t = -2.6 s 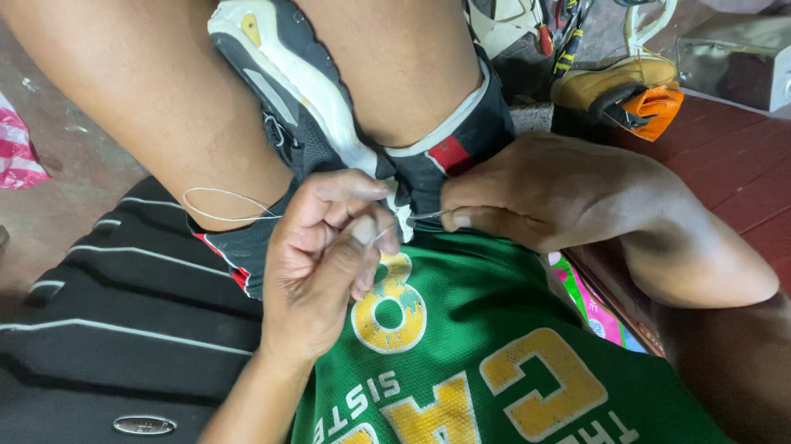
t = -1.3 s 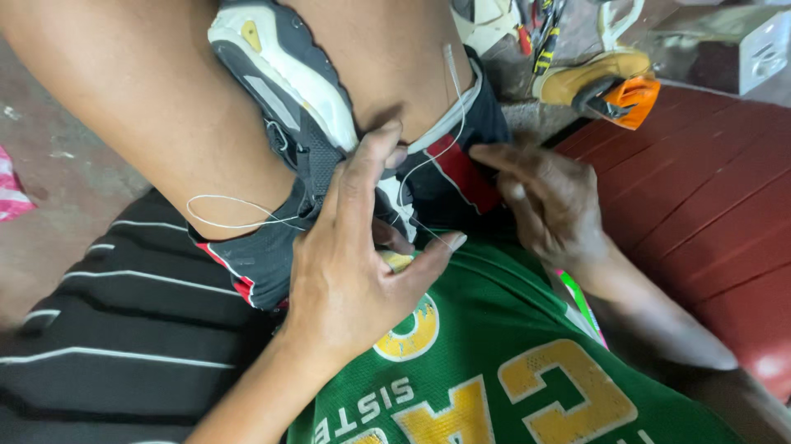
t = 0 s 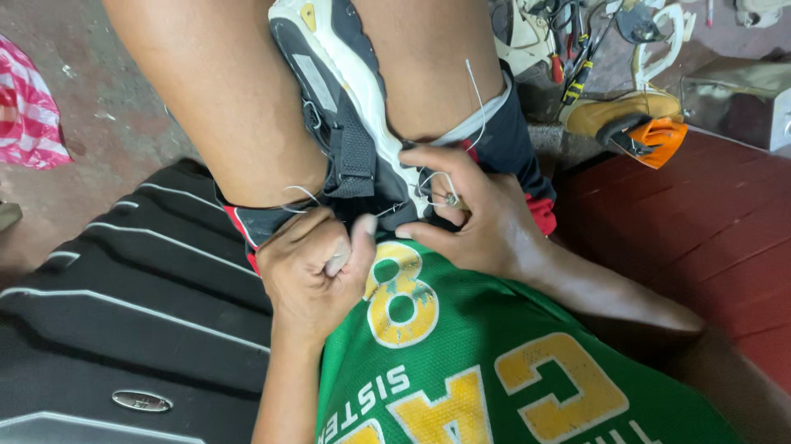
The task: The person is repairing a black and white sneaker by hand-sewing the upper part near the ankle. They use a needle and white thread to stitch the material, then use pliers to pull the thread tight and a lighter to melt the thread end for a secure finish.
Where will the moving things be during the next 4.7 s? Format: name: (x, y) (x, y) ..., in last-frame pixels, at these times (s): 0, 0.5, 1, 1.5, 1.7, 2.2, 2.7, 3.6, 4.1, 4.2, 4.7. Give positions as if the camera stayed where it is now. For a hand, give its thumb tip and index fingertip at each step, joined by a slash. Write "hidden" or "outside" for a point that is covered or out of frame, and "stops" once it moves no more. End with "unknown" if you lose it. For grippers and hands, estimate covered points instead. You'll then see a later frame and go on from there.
black and white sneaker: (352, 117) (351, 113) (355, 111) (356, 108) (352, 108) (352, 108) (351, 107) (352, 105) (351, 109) (348, 105) (341, 103)
white thread: (386, 212) (340, 199) (378, 201) (397, 201) (398, 199) (393, 202) (429, 180) (423, 184) (379, 194) (373, 196) (336, 206)
stitching awl needle: (447, 200) (454, 201) hidden hidden hidden (522, 179) (486, 157) (473, 174) (430, 159) (437, 162) (434, 173)
left hand: (364, 218)/(331, 256) (236, 224)/(216, 225) (340, 212)/(337, 207) (380, 204)/(376, 194) (366, 199)/(363, 193) (352, 232)/(352, 220) (388, 204)/(357, 209) (404, 213)/(369, 205) (402, 220)/(369, 209) (400, 221)/(366, 215) (225, 212)/(224, 218)
right hand: (407, 231)/(410, 152) (414, 241)/(421, 139) (458, 228)/(441, 157) (439, 209)/(438, 170) (431, 197)/(430, 173) (474, 193)/(492, 200) (474, 177)/(479, 204) (450, 181)/(460, 203) (390, 161)/(424, 172) (393, 164)/(430, 174) (547, 104)/(495, 146)

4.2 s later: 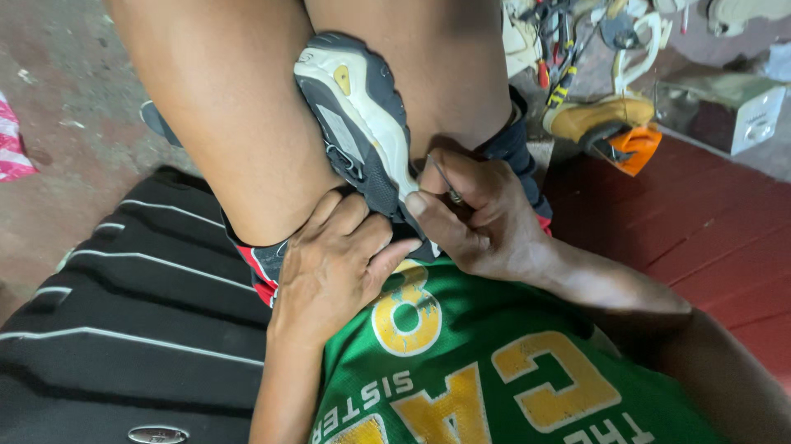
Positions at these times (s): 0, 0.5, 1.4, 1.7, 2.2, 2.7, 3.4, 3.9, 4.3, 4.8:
white thread: (390, 227) (358, 243) (443, 218) (445, 217) (475, 187) (416, 230) (382, 242) (377, 248) (402, 231) (411, 220)
stitching awl needle: (454, 195) (449, 204) (441, 218) (443, 217) (446, 217) (442, 220) (426, 225) (434, 217) stops
left hand: (414, 249)/(380, 243) (240, 247)/(239, 252) (403, 216)/(382, 207) (406, 215)/(385, 207) (411, 214)/(388, 211) (412, 216)/(388, 210) (394, 250)/(372, 229) (342, 267)/(316, 268) (377, 236)/(384, 222) (402, 231)/(395, 220)
right hand: (411, 197)/(446, 206) (572, 157)/(513, 184) (483, 223)/(455, 209) (485, 224)/(455, 210) (492, 228)/(460, 208) (452, 218)/(472, 210) (439, 219)/(453, 211) (450, 213)/(457, 207) stops

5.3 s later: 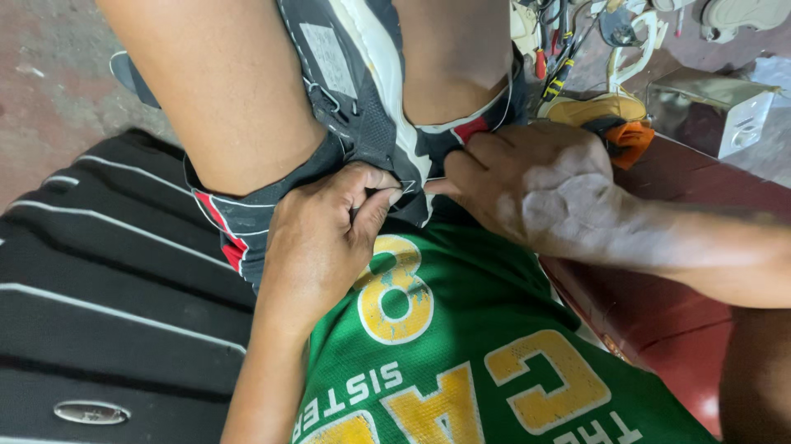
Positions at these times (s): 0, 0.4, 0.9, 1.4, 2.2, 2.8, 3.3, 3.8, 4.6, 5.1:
white thread: (403, 189) (401, 193) (467, 197) (408, 191) (444, 163) (386, 202) (301, 212) (364, 201) (383, 192) (297, 163)
stitching awl needle: (420, 187) (463, 157) (466, 186) (461, 213) (480, 204) (498, 196) (449, 190) (480, 196) (506, 174) (417, 177)
left hand: (396, 193)/(387, 187) (379, 204)/(369, 182) (450, 183)/(444, 164) (396, 189)/(400, 140) (468, 224)/(436, 92) (357, 231)/(338, 183) (152, 218)/(159, 277) (373, 217)/(322, 173) (379, 202)/(362, 183) (391, 206)/(350, 217)
right hand: (436, 192)/(481, 182) (477, 164)/(541, 149) (481, 195)/(546, 176) (449, 231)/(459, 210) (593, 60)/(597, 44) (473, 236)/(468, 163) (403, 221)/(411, 154) (474, 246)/(466, 128) (466, 183)/(486, 190) (403, 184)/(430, 196)

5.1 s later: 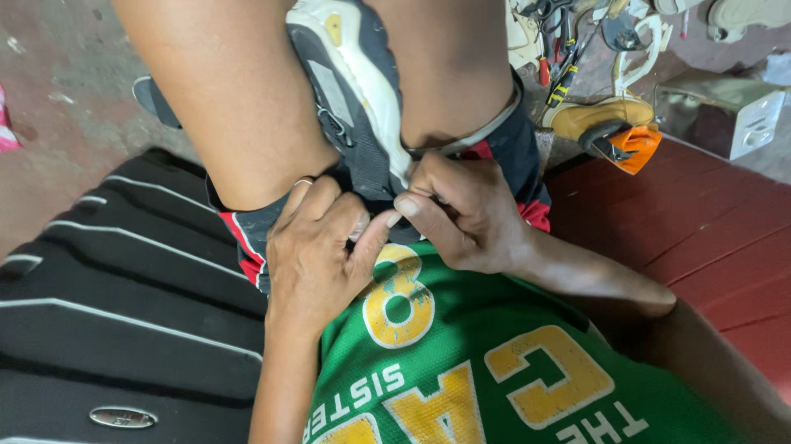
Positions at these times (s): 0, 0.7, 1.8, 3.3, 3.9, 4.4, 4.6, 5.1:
black and white sneaker: (358, 116) (367, 116) (374, 112) (364, 128) (364, 114) (370, 115) (371, 112) (365, 115)
white thread: (304, 181) (382, 212) (398, 200) (363, 223) (381, 234) (403, 203) (403, 198) (409, 201)
stitching awl needle: (418, 191) (492, 141) (441, 192) (423, 202) (429, 196) stops
left hand: (394, 219)/(355, 230) (337, 220)/(320, 219) (399, 192)/(369, 172) (375, 237)/(347, 203) (322, 270)/(331, 274) (395, 208)/(391, 195) (396, 205)/(389, 193) (396, 209)/(389, 202)
right hand: (404, 198)/(431, 209) (489, 160)/(473, 192) (482, 199)/(452, 183) (430, 195)/(458, 194) (435, 193)/(449, 186) (442, 200)/(456, 187) (436, 200)/(452, 188) (445, 202)/(488, 193)

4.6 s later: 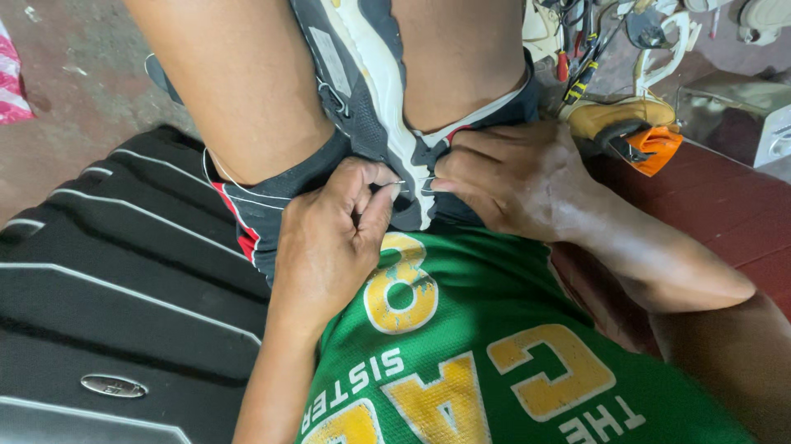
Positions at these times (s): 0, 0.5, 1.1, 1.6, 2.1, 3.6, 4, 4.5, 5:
white thread: (398, 184) (405, 188) (439, 182) (443, 195) (455, 200) (364, 198) (316, 196) (380, 194) (390, 193)
stitching awl needle: (428, 180) (423, 183) (475, 176) (527, 191) (522, 190) (450, 187) (445, 185) (453, 184) (461, 183)
left hand: (391, 190)/(384, 178) (390, 195)/(384, 187) (420, 215)/(398, 193) (409, 189)/(402, 182) (443, 216)/(441, 124) (299, 202)/(275, 265) (242, 209)/(206, 199) (369, 201)/(330, 233) (359, 222)/(350, 206)
right hand: (431, 187)/(449, 175) (441, 189)/(485, 181) (486, 181)/(559, 175) (467, 255)/(478, 157) (482, 202)/(490, 192) (399, 218)/(415, 154) (411, 230)/(422, 129) (431, 238)/(430, 138) (478, 181)/(498, 167)

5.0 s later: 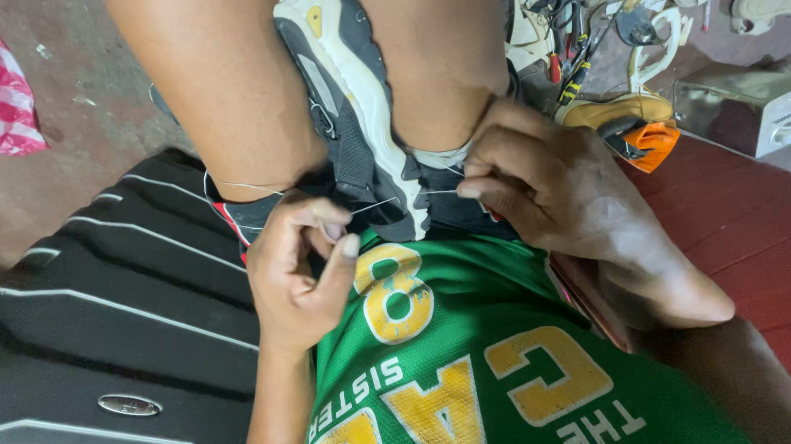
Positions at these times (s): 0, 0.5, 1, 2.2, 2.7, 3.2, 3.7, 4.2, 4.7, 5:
white thread: (377, 203) (378, 201) (381, 201) (380, 197) (260, 187) (310, 187) (426, 149) (427, 148) (417, 148) (415, 157)
stitching awl needle: (448, 190) (456, 189) (426, 180) (489, 176) (403, 185) (415, 186) (427, 186) (425, 183) (419, 185) (425, 190)
left hand: (349, 232)/(339, 217) (378, 217)/(354, 197) (379, 218)/(354, 200) (386, 209)/(357, 197) (378, 216)/(345, 231) (276, 201)/(260, 207) (373, 186)/(371, 156) (385, 190)/(372, 159) (388, 186)/(371, 157) (382, 195)/(366, 163)
right hand: (463, 189)/(482, 174) (437, 199)/(435, 156) (426, 195)/(433, 172) (444, 190)/(461, 191) (390, 193)/(416, 198) (507, 120)/(474, 129) (470, 194)/(438, 182) (466, 194)/(435, 178) (457, 182)/(427, 177) (459, 188)/(438, 185)

